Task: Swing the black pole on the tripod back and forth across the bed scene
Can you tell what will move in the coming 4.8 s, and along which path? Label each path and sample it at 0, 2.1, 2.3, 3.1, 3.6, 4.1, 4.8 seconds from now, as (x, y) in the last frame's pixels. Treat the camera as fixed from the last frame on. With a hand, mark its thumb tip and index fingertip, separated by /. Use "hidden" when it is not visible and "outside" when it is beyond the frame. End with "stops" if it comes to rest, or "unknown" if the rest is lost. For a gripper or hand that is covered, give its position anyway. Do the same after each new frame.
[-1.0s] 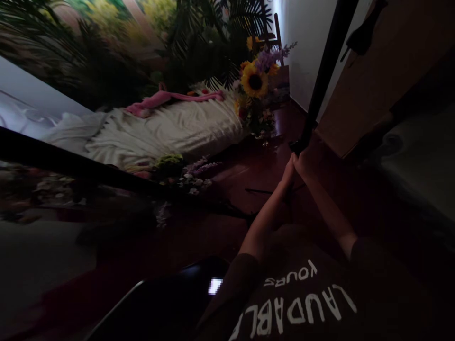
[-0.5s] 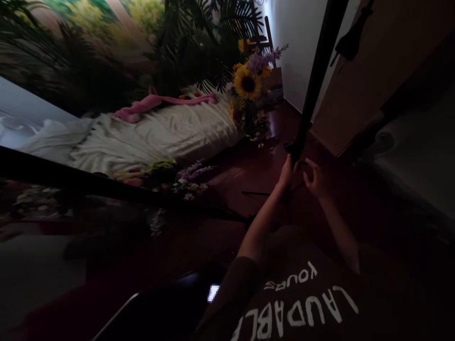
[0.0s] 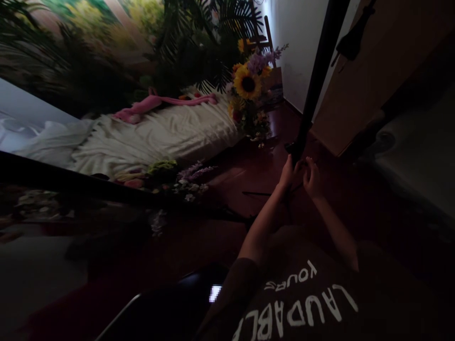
black telescoping tripod pole: (142, 199) (144, 192) (147, 190) (140, 182) (112, 184) (124, 179) (138, 172)
right hand: (306, 172)/(307, 158) (224, 200)/(223, 207) (222, 201)/(223, 206) (195, 216)/(202, 210) (118, 211)/(157, 204) (199, 208)/(196, 199) (225, 198)/(227, 201)

